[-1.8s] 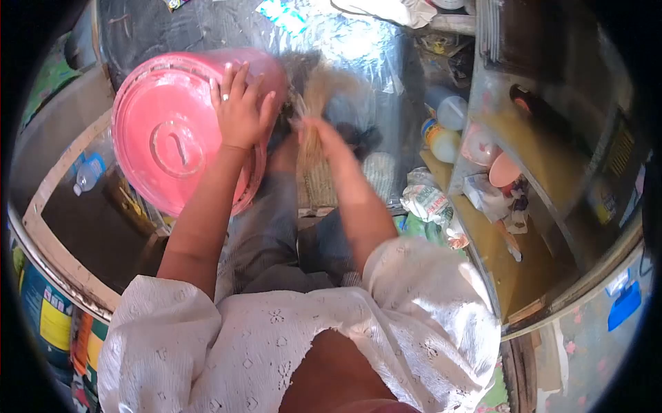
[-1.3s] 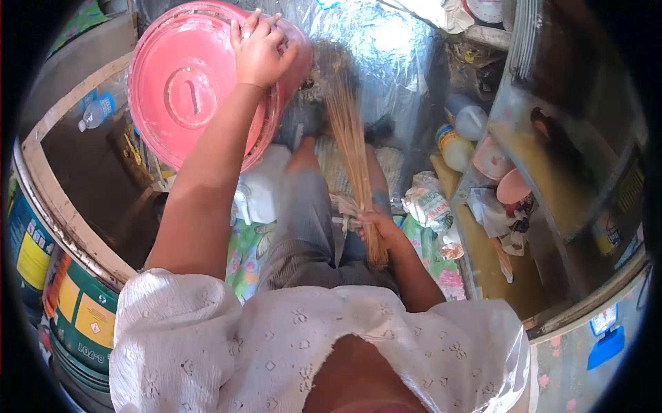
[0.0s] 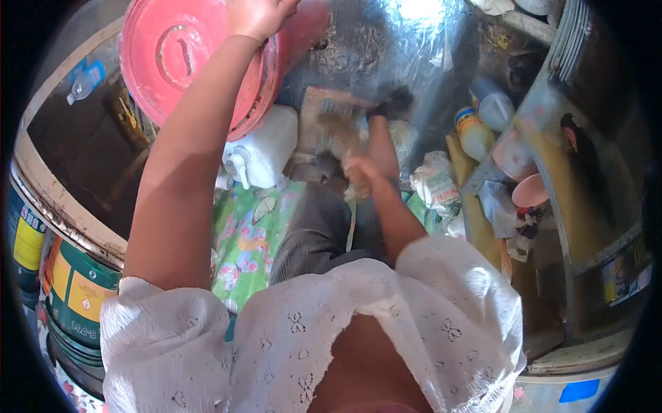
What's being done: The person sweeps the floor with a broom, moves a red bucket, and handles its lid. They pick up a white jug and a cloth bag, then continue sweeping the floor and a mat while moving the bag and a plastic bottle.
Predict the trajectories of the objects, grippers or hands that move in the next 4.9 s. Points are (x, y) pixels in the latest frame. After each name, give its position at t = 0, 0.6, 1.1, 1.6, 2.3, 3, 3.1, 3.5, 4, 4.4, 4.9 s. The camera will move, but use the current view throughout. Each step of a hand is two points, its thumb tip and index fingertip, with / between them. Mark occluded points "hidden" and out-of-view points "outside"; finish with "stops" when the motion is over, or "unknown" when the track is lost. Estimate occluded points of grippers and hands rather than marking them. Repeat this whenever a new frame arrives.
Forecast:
stick broom: (346, 147) (391, 105) (409, 112) (369, 134) (389, 106) (342, 149) (331, 154) (365, 133) (339, 109) (380, 90) (394, 60)
red bucket with lid: (212, 54) (212, 64) (214, 61) (213, 64) (216, 59) (219, 53) (218, 54) (222, 56) (223, 47) (218, 38) (209, 35)
right hand: (353, 176)/(350, 178) (379, 153)/(391, 130) (395, 173)/(415, 145) (364, 196)/(376, 171) (382, 150)/(385, 134) (336, 193)/(345, 164) (329, 198)/(338, 170) (354, 174)/(364, 150) (351, 109)/(343, 110) (399, 110)/(393, 89) (414, 128)/(401, 104)

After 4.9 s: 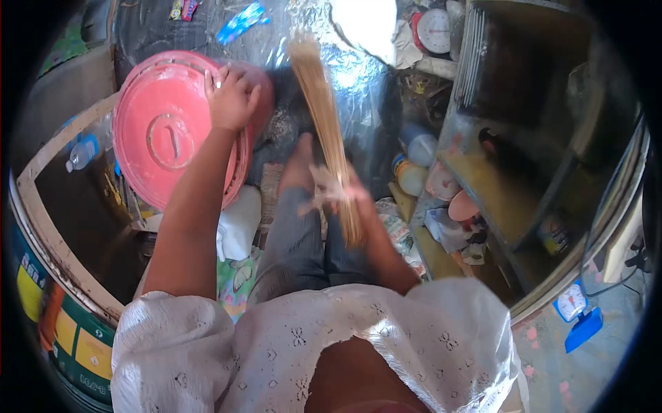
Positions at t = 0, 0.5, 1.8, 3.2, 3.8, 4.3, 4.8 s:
stick broom: (327, 136) (311, 32) (389, 102) (319, 4) outside (363, 25) (348, 93)
red bucket with lid: (189, 126) (195, 124) (194, 140) stops
white printed cloth bag: (374, 27) (374, 27) (347, 17) (223, 6) (223, 27) stops
left hand: (256, 85)/(247, 85) (255, 91)/(249, 87) (327, 27)/(325, 28) (184, 19)/(186, 15) (190, 54)/(192, 43) (196, 54)/(196, 45) (196, 57)/(193, 46)
right hand: (348, 182)/(337, 167) (315, 59)/(303, 67) (384, 149)/(367, 141) (316, 38)/(309, 36) (335, 9)/(333, 6) (366, 32)/(362, 35) (358, 100)/(356, 102)

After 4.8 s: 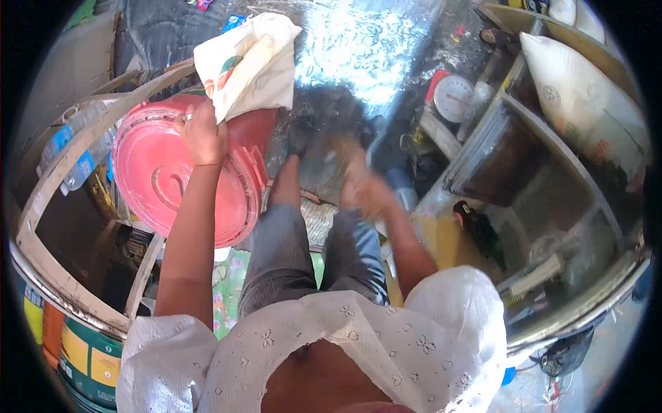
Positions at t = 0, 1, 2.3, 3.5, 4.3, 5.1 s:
stick broom: (354, 170) (371, 138) (405, 140) (407, 102) (440, 113) (446, 125)
white printed cloth bag: (248, 64) (247, 69) (249, 71) (254, 68) (303, 57) (303, 57)
left hand: (217, 119)/(214, 103) (218, 113)/(215, 99) (217, 118)/(215, 105) (219, 116)/(216, 107) (326, 134)/(306, 132) (327, 108)/(322, 115)
right hand: (361, 181)/(358, 180) (366, 196)/(367, 180) (412, 156)/(404, 159) (406, 168)/(406, 150) (432, 180)/(436, 155) (421, 180)/(429, 163)

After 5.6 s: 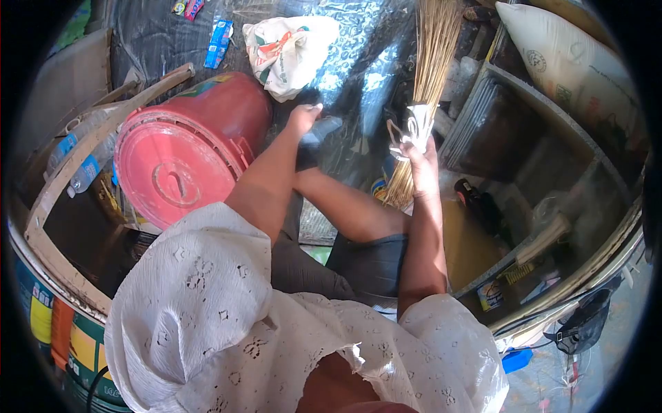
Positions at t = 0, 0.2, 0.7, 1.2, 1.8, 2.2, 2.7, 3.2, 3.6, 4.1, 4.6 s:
stick broom: (426, 93) (424, 94) (429, 101) (423, 107) (428, 106) (419, 105) (419, 106) (427, 110) (427, 110) (382, 180) (344, 128)
left hand: (321, 108)/(317, 116) (315, 126)/(308, 131) (317, 57)/(313, 62) (305, 136)/(293, 140) (317, 87)/(298, 75) (302, 139)/(298, 142) (318, 121)/(309, 120) (342, 106)/(338, 108) (360, 98)/(350, 94) (350, 74)/(354, 53) (302, 103)/(301, 91)
right hand: (405, 147)/(414, 128) (406, 149)/(413, 130) (409, 147)/(416, 134) (406, 153)/(413, 137) (409, 151)/(415, 135) (403, 150)/(409, 135) (402, 153)/(411, 135) (409, 154)/(416, 139) (410, 156)/(419, 138) (372, 225)/(363, 227) (345, 179)/(342, 157)

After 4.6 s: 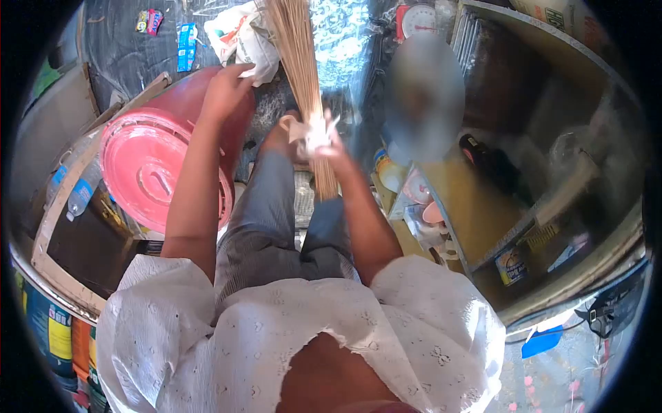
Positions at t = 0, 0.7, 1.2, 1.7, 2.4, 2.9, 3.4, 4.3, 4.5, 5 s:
stick broom: (307, 93) (281, 61) (261, 61) (266, 59) (330, 66) (364, 109) (301, 61) (299, 49) (300, 49) (288, 47)
white printed cloth bag: (244, 41) (272, 23) stops
small dark object: hidden hidden (374, 64) (379, 148) hidden hidden hidden hidden hidden hidden
curved yellow strip: hidden hidden (402, 75) (402, 75) (402, 75) (402, 75) (402, 75) (402, 75) (402, 75) (380, 70)
thin white cord loop: hidden hidden hidden hidden hidden (415, 104) (408, 97) (384, 103) hidden hidden
left hand: (253, 77)/(251, 66) (258, 89)/(255, 82) (282, 73)/(276, 71) (286, 69)/(279, 68) (324, 86)/(319, 61) (343, 120)/(353, 108) (300, 69)/(290, 53) (304, 55)/(291, 46) (305, 57)/(293, 49) (293, 59)/(280, 52)
right hand: (316, 147)/(314, 125) (275, 119)/(276, 86) (368, 78)/(388, 69) (384, 143)/(386, 142) (399, 107)/(401, 101) (414, 109)/(416, 102) (400, 100)/(406, 99) (382, 92)/(384, 92) (391, 85)/(390, 85) (394, 79)/(391, 81)

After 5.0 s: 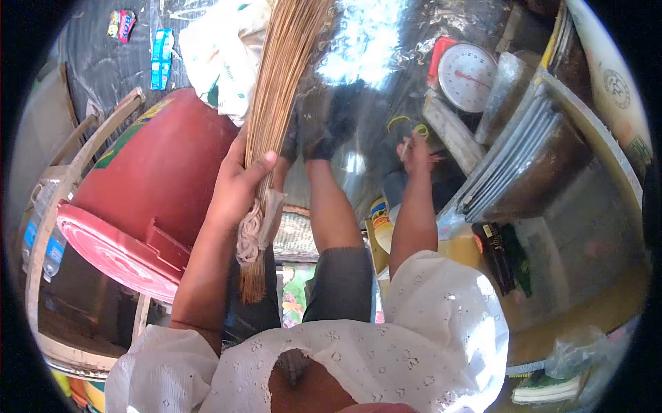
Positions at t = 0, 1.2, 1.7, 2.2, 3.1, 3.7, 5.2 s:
stick broom: (271, 119) (375, 226) (314, 232) (311, 55) (373, 224) (374, 113) (282, 237)
white printed cloth bag: (224, 57) (224, 57) (224, 57) (224, 57) (224, 42) (141, 59) (114, 139)
curved yellow strip: (399, 121) hidden (445, 93) hidden hidden hidden hidden
left hand: (276, 153)/(259, 120) (224, 247)/(201, 199) (184, 252)/(164, 224) (189, 259)/(171, 241) (269, 74)/(259, 40) (76, 103)/(77, 84) (98, 215)/(88, 209)
right hand: (414, 135)/(410, 135) (326, 322)/(326, 308) (299, 328)/(304, 301) (315, 135)/(299, 122) (341, 262)/(339, 247) (360, 153)/(351, 151) (298, 258)/(293, 246)

